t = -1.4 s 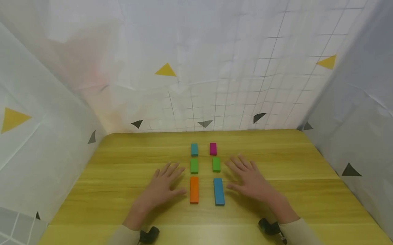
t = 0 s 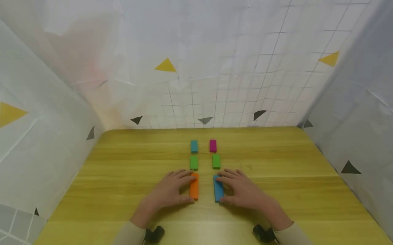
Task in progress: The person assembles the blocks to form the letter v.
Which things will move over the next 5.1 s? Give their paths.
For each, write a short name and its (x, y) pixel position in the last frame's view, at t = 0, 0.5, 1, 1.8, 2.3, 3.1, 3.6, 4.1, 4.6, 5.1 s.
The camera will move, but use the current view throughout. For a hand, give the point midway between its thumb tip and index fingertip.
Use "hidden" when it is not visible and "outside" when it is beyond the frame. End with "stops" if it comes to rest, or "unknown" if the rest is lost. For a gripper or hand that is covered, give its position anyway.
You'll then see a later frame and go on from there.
long orange block: (194, 186) (194, 187) (195, 190) (200, 198) stops
long blue block: (219, 189) (219, 189) (219, 189) (219, 189) (219, 189) (218, 189) (215, 194) stops
left hand: (200, 188) (201, 190) (202, 193) (206, 204) stops
right hand: (221, 189) (221, 190) (221, 189) (221, 189) (221, 191) (221, 191) (218, 198) (217, 200) stops

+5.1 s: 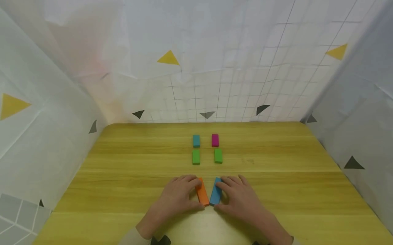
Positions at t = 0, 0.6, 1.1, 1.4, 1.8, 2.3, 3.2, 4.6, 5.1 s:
left hand: (208, 197) (208, 197) (207, 197) (211, 200) (216, 205) (222, 211) (219, 212) unknown
right hand: (219, 196) (219, 196) (221, 192) (223, 186) (225, 181) unknown

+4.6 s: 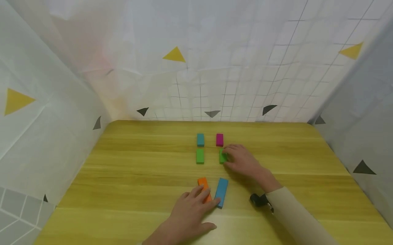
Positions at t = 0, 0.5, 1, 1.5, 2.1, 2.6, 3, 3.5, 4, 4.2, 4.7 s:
green block: (223, 156) (224, 159) (224, 163) (224, 168) stops
right hand: (227, 159) (228, 160) (228, 167) (228, 171) (229, 174) stops

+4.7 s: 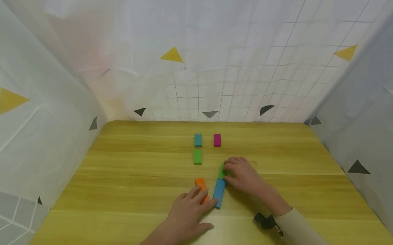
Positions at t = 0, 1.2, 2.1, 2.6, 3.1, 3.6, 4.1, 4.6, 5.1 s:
right hand: (227, 175) (226, 153) (226, 142) (222, 140) (221, 142) (222, 142) (224, 143) (225, 144) (227, 149)

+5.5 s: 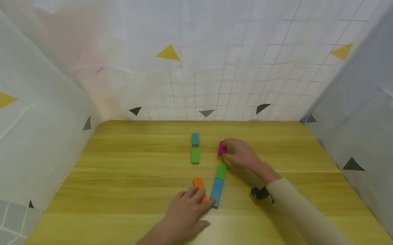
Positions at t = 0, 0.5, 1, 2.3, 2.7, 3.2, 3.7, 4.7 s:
magenta block: (222, 148) (224, 152) (224, 154) stops
right hand: (227, 152) (229, 155) (228, 159) stops

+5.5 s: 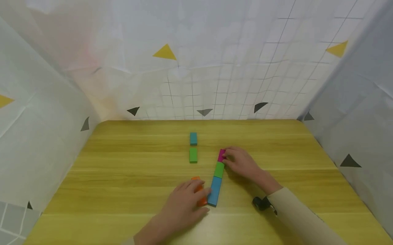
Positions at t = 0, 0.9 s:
left hand: (215, 199) (194, 166)

